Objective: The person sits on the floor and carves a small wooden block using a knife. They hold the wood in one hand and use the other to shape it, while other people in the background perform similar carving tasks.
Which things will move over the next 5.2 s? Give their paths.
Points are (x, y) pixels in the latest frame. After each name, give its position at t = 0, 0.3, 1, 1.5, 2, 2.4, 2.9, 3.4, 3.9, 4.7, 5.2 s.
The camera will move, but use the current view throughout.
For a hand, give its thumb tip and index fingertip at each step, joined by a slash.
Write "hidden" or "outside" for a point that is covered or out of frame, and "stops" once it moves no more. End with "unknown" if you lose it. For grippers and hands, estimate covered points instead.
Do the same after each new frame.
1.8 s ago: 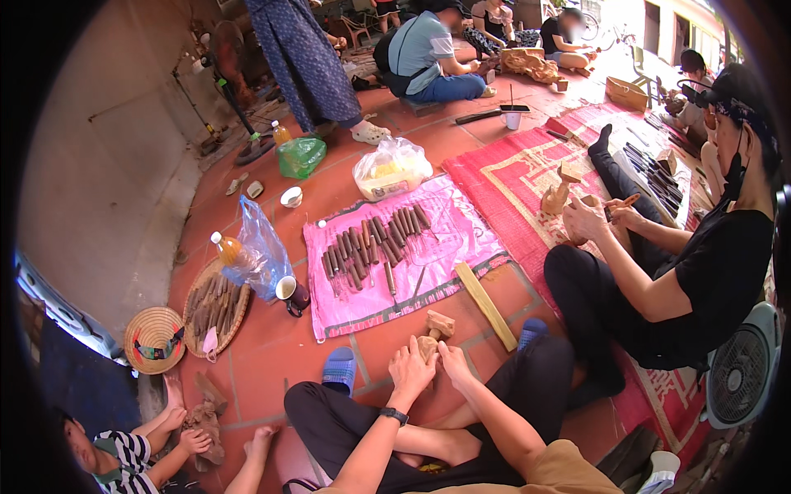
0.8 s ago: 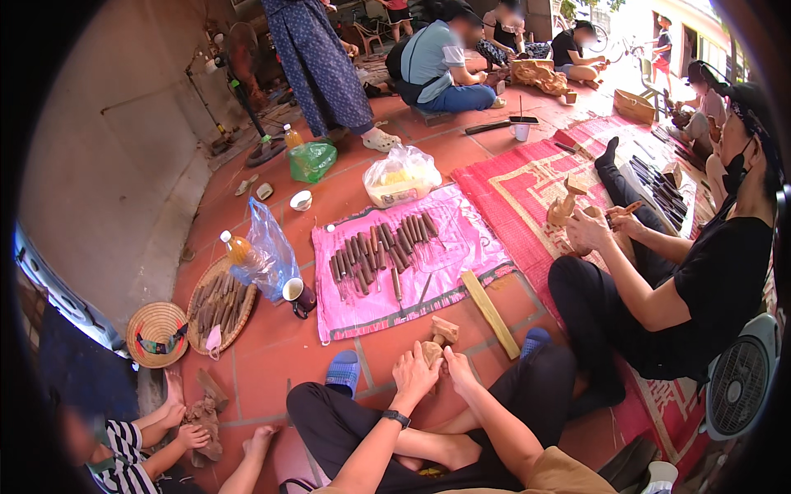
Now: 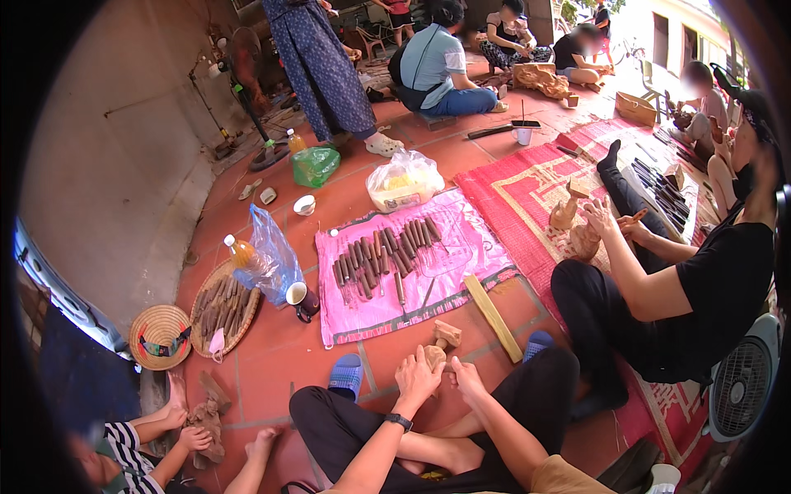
left hand: (443, 364)/(419, 346) (442, 365)/(419, 347) (444, 365)/(420, 346) (446, 364)/(423, 346) (445, 365)/(422, 346) (444, 366)/(421, 347) (446, 365)/(424, 344) (442, 365)/(419, 346) (442, 364)/(419, 345) (426, 355)/(421, 346) (410, 357)/(401, 349)
right hand: (453, 355)/(446, 368) (453, 356)/(445, 370) (454, 356)/(447, 368) (454, 353)/(449, 364) (454, 355)/(449, 367) (452, 358)/(447, 370) (458, 346)/(454, 364) (451, 354)/(446, 368) (452, 352)/(445, 364) (448, 344)/(446, 352) (466, 333)/(464, 335)

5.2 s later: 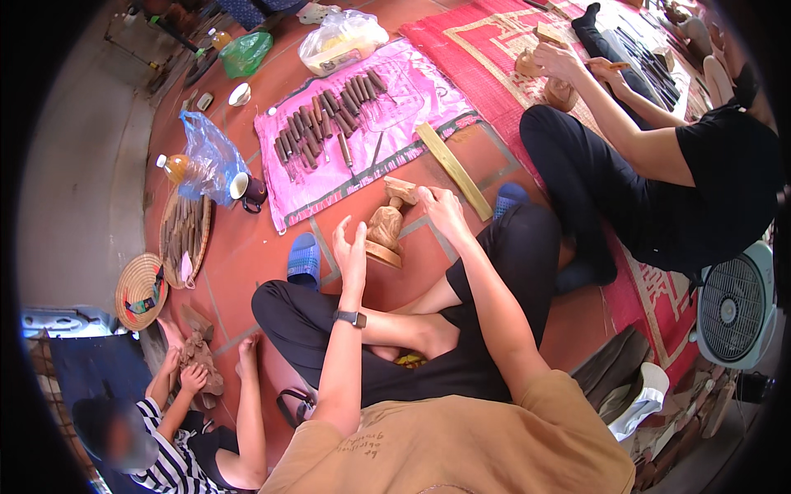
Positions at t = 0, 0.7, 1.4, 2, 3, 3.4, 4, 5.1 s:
small carved wooden figurine: (387, 222) (388, 222) (395, 222) (386, 229) (392, 233) (398, 235) stops
small thin carving blade: hidden hidden hidden (399, 196) (398, 215) (401, 221) (399, 229) hidden
left hand: (364, 225)/(354, 218) (404, 257)/(361, 234) (402, 255)/(365, 225) (389, 246)/(347, 219) (401, 249)/(355, 233) (410, 256)/(356, 235) stops
right hand: (421, 190)/(421, 193) (387, 233)/(385, 225) (404, 200)/(402, 205) (405, 211)/(401, 197) (395, 219)/(399, 218) (393, 225)/(403, 228) (394, 228)/(398, 228) (391, 226)/(394, 227)

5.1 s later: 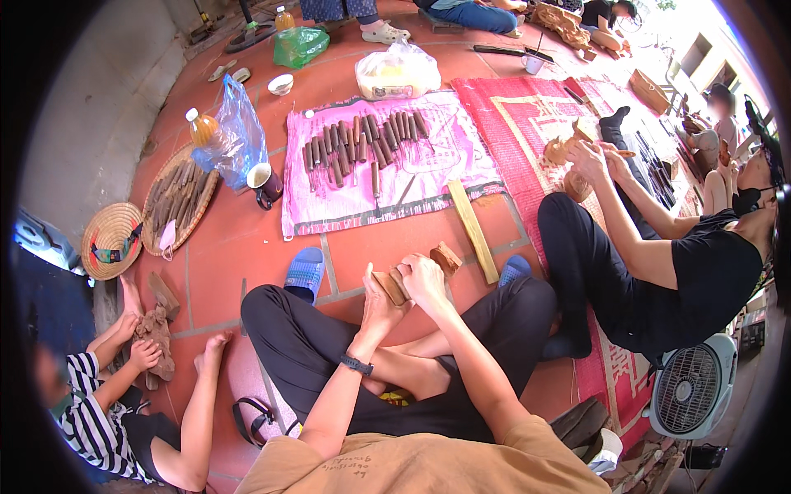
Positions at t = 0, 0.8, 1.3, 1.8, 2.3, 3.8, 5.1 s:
small carved wooden figurine: (409, 278) (406, 278) (402, 260) stops
left hand: (412, 303)/(368, 265) (410, 299)/(368, 263) (406, 280)/(365, 251) (400, 277)/(374, 257) (400, 280)/(374, 262) stops
right hand: (404, 266)/(406, 268) (400, 266)/(406, 268) (396, 262)/(396, 253) (392, 259)/(398, 250) (390, 263)/(397, 252) (402, 256)/(403, 263) (398, 256)/(400, 262)

